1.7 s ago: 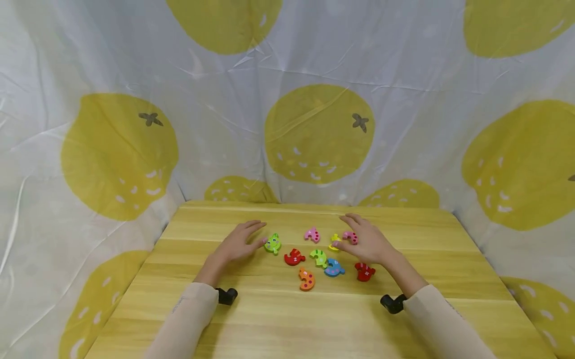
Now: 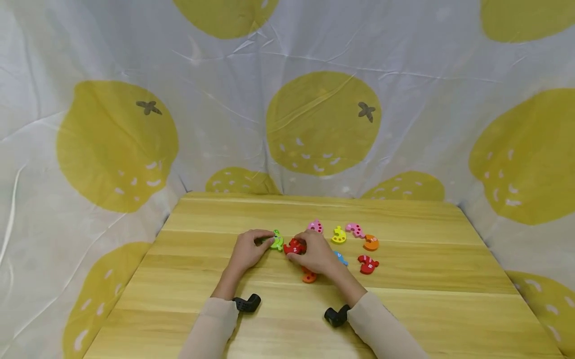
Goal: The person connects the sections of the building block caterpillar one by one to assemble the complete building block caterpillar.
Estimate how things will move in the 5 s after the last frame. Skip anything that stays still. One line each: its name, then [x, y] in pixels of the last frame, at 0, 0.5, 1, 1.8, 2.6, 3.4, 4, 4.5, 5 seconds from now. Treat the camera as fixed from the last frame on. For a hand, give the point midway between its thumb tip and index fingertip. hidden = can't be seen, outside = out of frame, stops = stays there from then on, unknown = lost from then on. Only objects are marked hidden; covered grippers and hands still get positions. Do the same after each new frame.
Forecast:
red caterpillar block: [295, 247] [287, 248] [286, 248] [286, 250] [282, 252] stops
orange dotted caterpillar block: [309, 275] [309, 275] [309, 275] [309, 275] [309, 275] [306, 268] [297, 253] stops
right hand: [285, 248] [276, 249] [275, 251] [276, 251] [302, 259] [296, 268] [287, 254] stops

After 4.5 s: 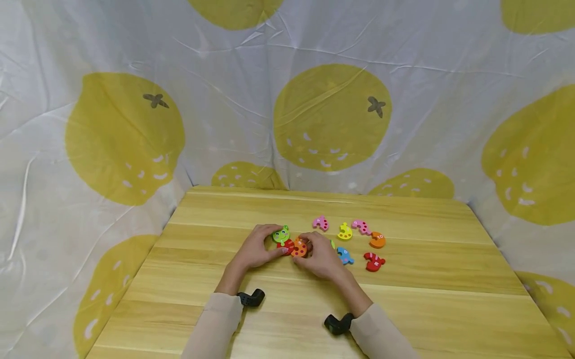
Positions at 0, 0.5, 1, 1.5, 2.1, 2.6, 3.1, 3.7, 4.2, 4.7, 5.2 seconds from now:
pink dotted caterpillar block: [321, 223] [321, 223] [321, 223] [321, 223] [321, 223] [321, 223] [321, 223] [322, 225] [323, 222] [312, 230] [299, 240]
right hand: [290, 249] [289, 249] [289, 250] [288, 250] [289, 251] [293, 244] [315, 221] [316, 226] [315, 224] [304, 233] [291, 242]

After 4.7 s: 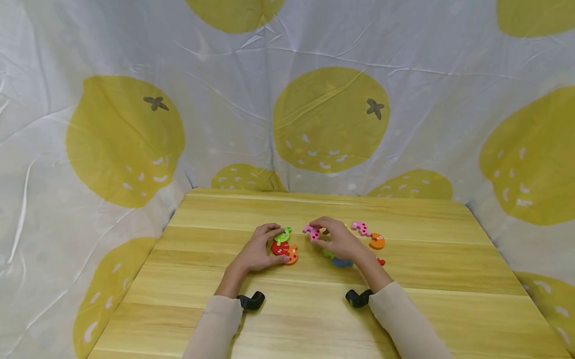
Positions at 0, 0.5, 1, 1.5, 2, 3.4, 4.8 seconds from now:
pink dotted caterpillar block: [312, 231] [299, 241] [299, 244] stops
green caterpillar body block: [329, 252] [329, 252] [329, 252] [329, 252] [329, 252] [324, 243] [307, 239]
right hand: [304, 234] [290, 244] [289, 247] [290, 249] [300, 243] [315, 245] [299, 240]

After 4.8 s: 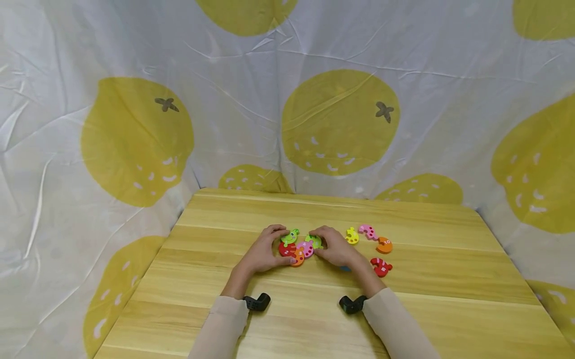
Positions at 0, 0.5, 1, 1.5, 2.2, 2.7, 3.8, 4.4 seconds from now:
blue caterpillar block: [345, 268] [345, 268] [345, 268] [345, 268] [350, 261] [343, 254] [326, 248] [325, 247]
right hand: [306, 242] [309, 242] [323, 241] [340, 254] [340, 262] [333, 254] [317, 248] [321, 245]

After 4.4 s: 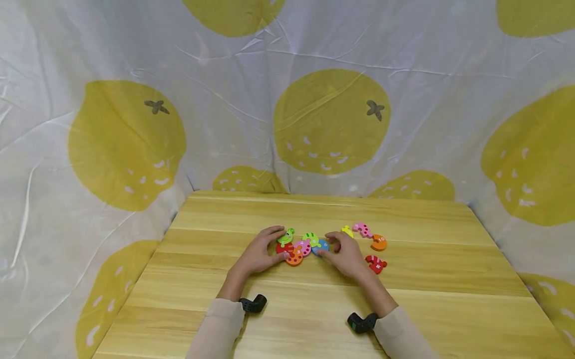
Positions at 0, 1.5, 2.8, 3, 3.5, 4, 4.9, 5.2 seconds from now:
yellow dotted caterpillar block: [347, 232] [343, 242] [332, 245] [332, 245] [332, 248] [331, 256] stops
right hand: [316, 245] [335, 243] [324, 246] [324, 247] [324, 249] [344, 249] [372, 268] [370, 267]

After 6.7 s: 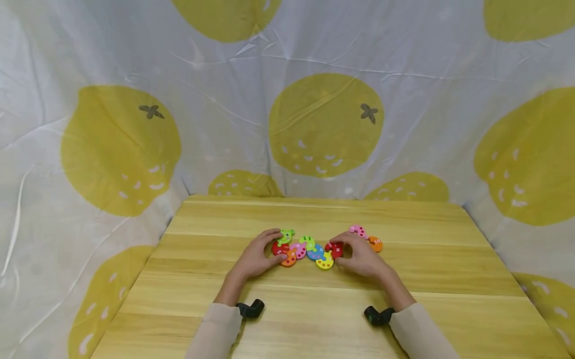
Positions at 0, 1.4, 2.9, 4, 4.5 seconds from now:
pink dotted caterpillar block: [358, 231] [359, 232] [349, 238] [346, 245] [345, 245]
right hand: [327, 253] [353, 233] [342, 240] [339, 246] [340, 245]

